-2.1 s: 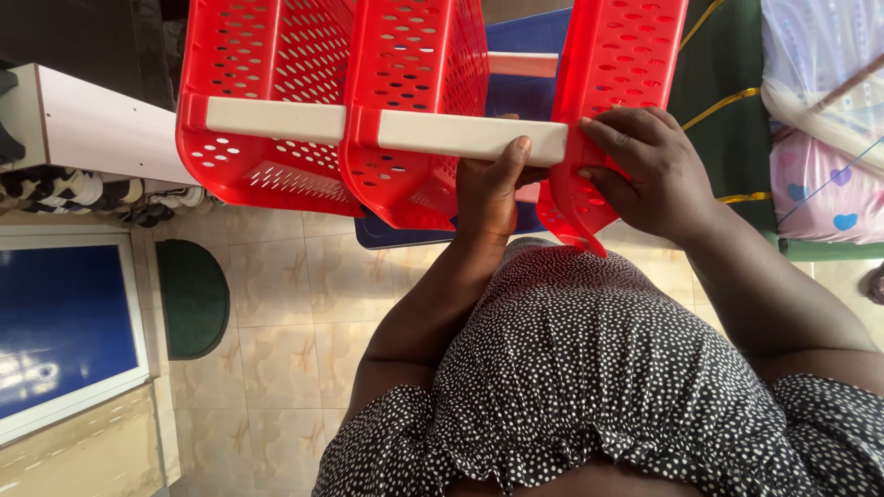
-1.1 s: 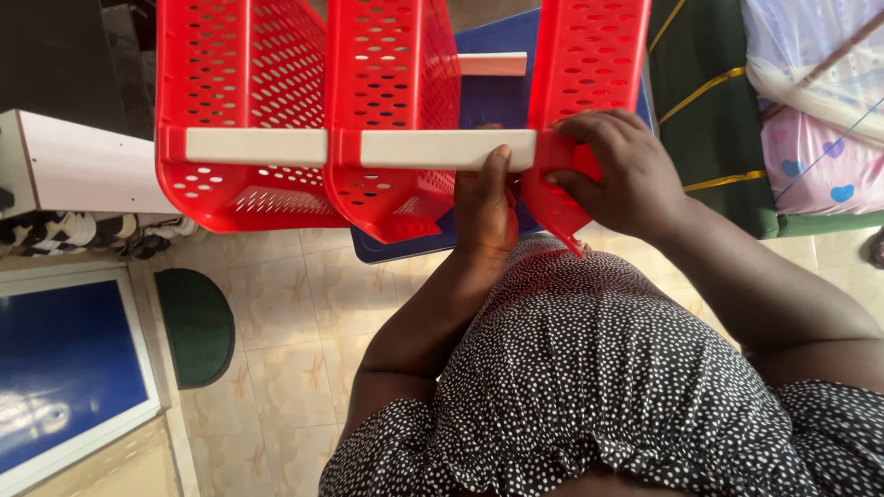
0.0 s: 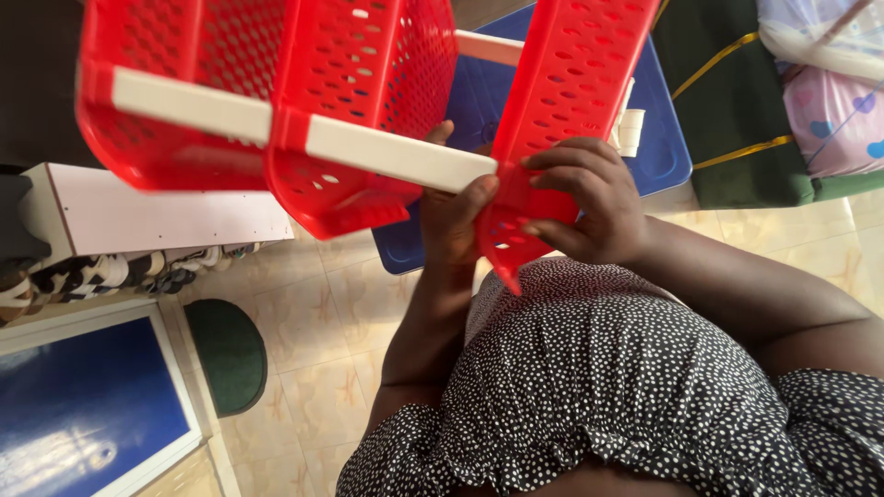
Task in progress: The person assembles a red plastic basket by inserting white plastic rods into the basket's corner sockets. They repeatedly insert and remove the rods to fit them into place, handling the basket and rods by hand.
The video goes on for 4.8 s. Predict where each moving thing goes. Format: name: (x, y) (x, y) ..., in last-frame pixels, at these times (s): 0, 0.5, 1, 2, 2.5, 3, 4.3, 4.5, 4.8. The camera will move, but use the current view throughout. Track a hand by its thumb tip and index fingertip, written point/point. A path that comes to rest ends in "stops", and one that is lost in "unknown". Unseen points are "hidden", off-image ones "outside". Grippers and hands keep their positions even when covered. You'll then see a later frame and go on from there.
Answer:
red plastic tiered basket rack with white rods: (380, 110) (407, 114) (448, 117) (442, 161) (447, 166) (451, 163) stops
left hand: (486, 185)/(447, 130) (403, 228)/(409, 157) (381, 208)/(407, 155) (618, 197)/(566, 122) (621, 205)/(572, 137) (619, 208)/(570, 136) (623, 203)/(565, 128) (623, 203)/(573, 126) (620, 197)/(573, 124)
right hand: (525, 229)/(543, 180) (643, 2)/(619, 12) (617, 55)/(590, 60) (587, 116)/(542, 116) (584, 122)/(550, 118) (598, 119)/(557, 118) (599, 142)/(561, 121) (592, 140)/(554, 127) (593, 140)/(553, 128)

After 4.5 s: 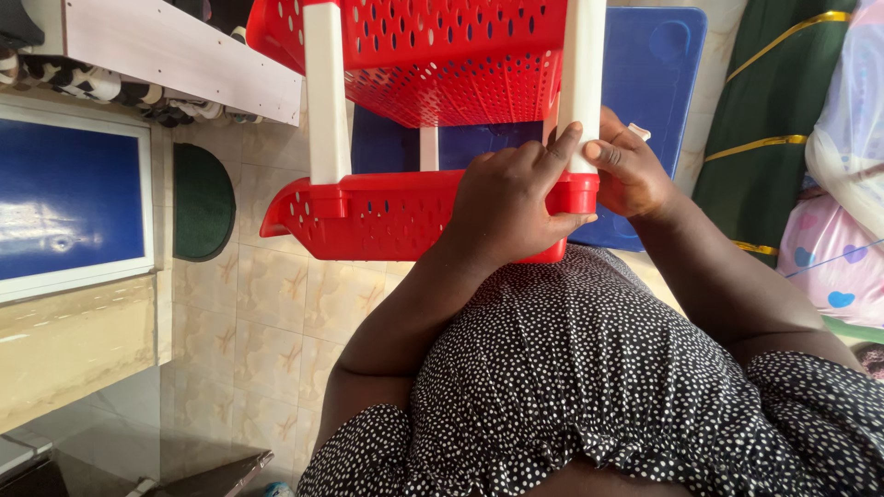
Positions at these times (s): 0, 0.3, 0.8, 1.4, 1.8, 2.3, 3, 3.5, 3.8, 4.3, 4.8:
red plastic tiered basket rack with white rods: (442, 102) (443, 99) (447, 96) (460, 88) (459, 87) (461, 84) (411, 82) (404, 87) (410, 88) (416, 83) (421, 82)
left hand: (588, 222)/(574, 122) (588, 215)/(577, 120) (525, 204)/(494, 134) (531, 193)/(503, 147) (587, 169)/(586, 124) (574, 161)/(549, 136) (475, 142)/(451, 122) (416, 141)/(406, 123) (400, 140)/(385, 129) (452, 193)/(383, 43) (403, 160)/(343, 56)
right hand: (591, 145)/(563, 113) (592, 146)/(563, 114) (610, 131)/(584, 101) (649, 100)/(597, 108) (636, 106)/(591, 116) (605, 153)/(589, 138) (568, 112)/(572, 116) (568, 108)/(562, 113) (580, 98)/(577, 100) (588, 105)/(578, 95) (589, 97)/(585, 80)

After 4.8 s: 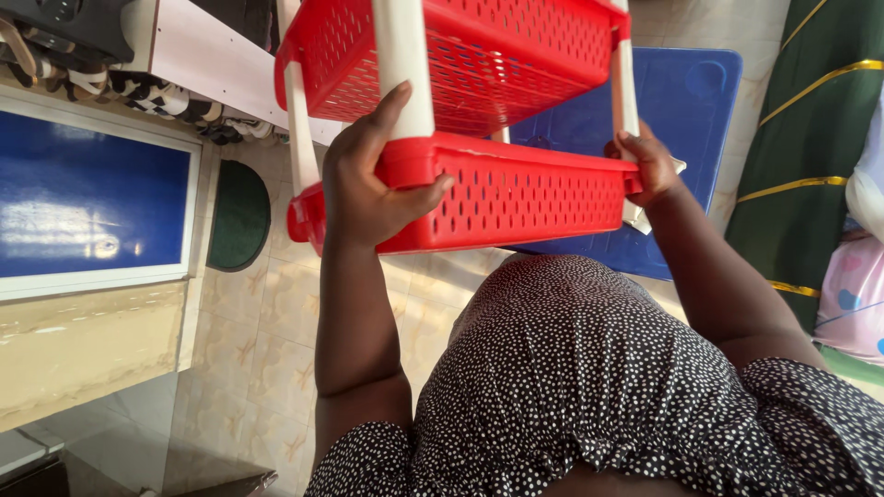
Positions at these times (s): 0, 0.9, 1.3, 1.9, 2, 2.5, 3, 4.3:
red plastic tiered basket rack with white rods: (463, 110) (492, 115) (486, 117) (481, 131) (484, 131) (486, 136) (483, 133) (473, 121)
left hand: (446, 178)/(404, 82) (356, 196)/(329, 144) (360, 185)/(317, 141) (655, 228)/(646, 143) (653, 230)/(644, 141) (651, 235)/(641, 150) (645, 225)/(626, 136) (643, 227)/(625, 135)
right hand: (620, 132)/(617, 117) (644, 121)/(652, 85) (669, 112)/(647, 101) (664, 131)/(633, 125) (662, 141)/(629, 131) (655, 148)/(620, 129) (650, 152)/(615, 132) outside

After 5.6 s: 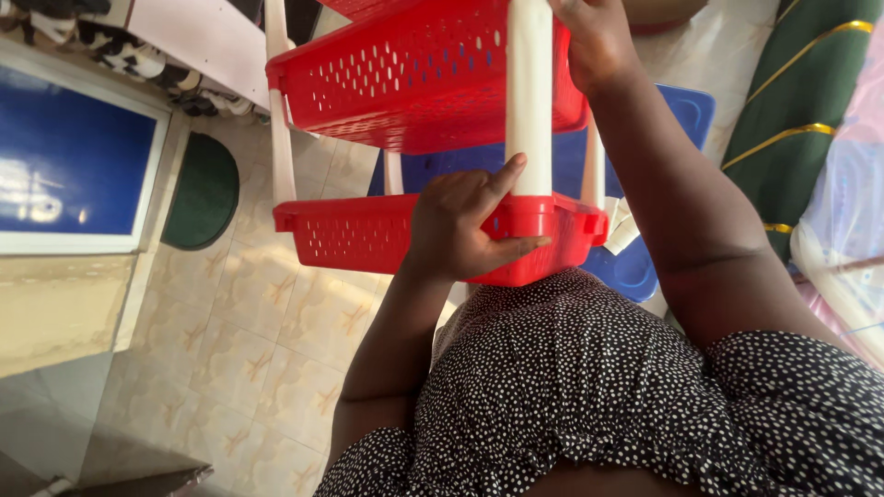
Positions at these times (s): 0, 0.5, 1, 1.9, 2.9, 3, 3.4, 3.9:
red plastic tiered basket rack with white rods: (442, 117) (427, 133) (487, 120) (476, 129) (477, 140) stops
left hand: (546, 239)/(519, 151) (456, 269)/(395, 186) (384, 244)/(360, 180) (370, 279)/(344, 240) (620, 229)/(566, 123) (619, 224)/(573, 117) (619, 223)/(569, 124) (606, 224)/(562, 116)

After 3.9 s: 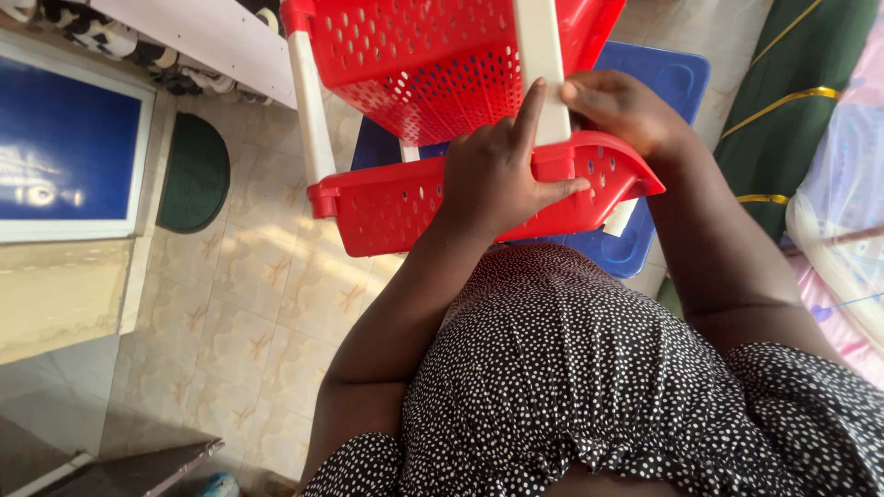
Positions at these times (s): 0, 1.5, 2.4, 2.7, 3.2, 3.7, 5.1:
red plastic tiered basket rack with white rods: (449, 108) (418, 98) (442, 99) (448, 95) (463, 94) (465, 84) (467, 77)
short white plastic rod: hidden hidden (625, 213) (629, 202) (640, 198) (681, 184) (588, 170)
left hand: (586, 190)/(539, 73) (449, 154)/(391, 73) (537, 112)/(526, 56) (545, 106)/(533, 51) (580, 129)/(567, 83) (559, 125)/(579, 77) (555, 126)/(588, 100)
right hand: (569, 84)/(551, 104) (580, 161)/(585, 138) (606, 187)/(619, 167) (604, 208)/(627, 189) (614, 192)/(622, 190) (663, 199)/(695, 175) (569, 193)/(582, 165)

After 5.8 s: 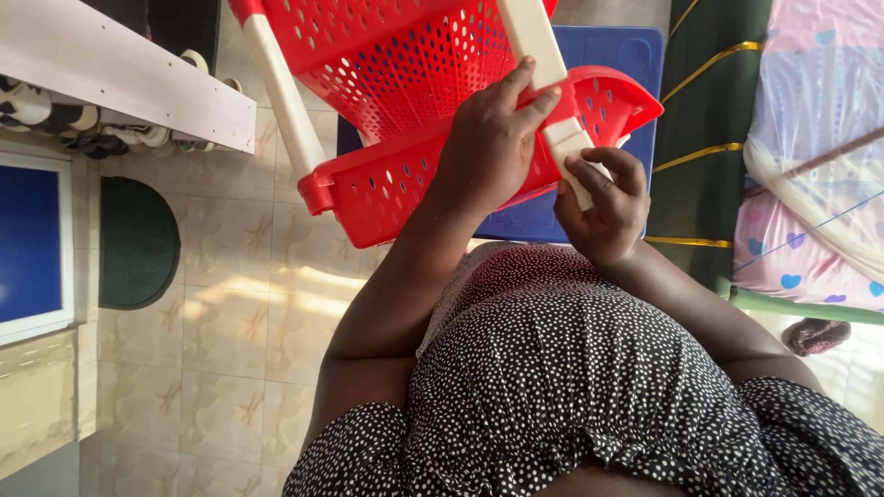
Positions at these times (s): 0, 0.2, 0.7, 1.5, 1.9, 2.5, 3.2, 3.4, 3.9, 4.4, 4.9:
short white plastic rod: (575, 162) (577, 159) (574, 156) (573, 159) (573, 157) (579, 159) (574, 160) (550, 206) (595, 154) (578, 160) (579, 161)
left hand: (534, 121)/(553, 86) (532, 124)/(556, 87) (538, 131)/(562, 101) (542, 119)/(545, 59) (538, 120)/(547, 62) (524, 110)/(553, 61) (557, 109)/(557, 67) (547, 96)/(551, 55) (544, 106)/(544, 62) (545, 104)/(545, 59) (561, 120)/(548, 61)
right hand: (563, 180)/(574, 160) (566, 179)/(575, 158) (551, 179)/(561, 154) (570, 207)/(593, 158) (571, 195)/(592, 154) (568, 194)/(564, 176) (561, 185)/(556, 186) (545, 239)/(542, 244) (601, 170)/(622, 141) (570, 194)/(607, 158) (568, 193)/(607, 159)

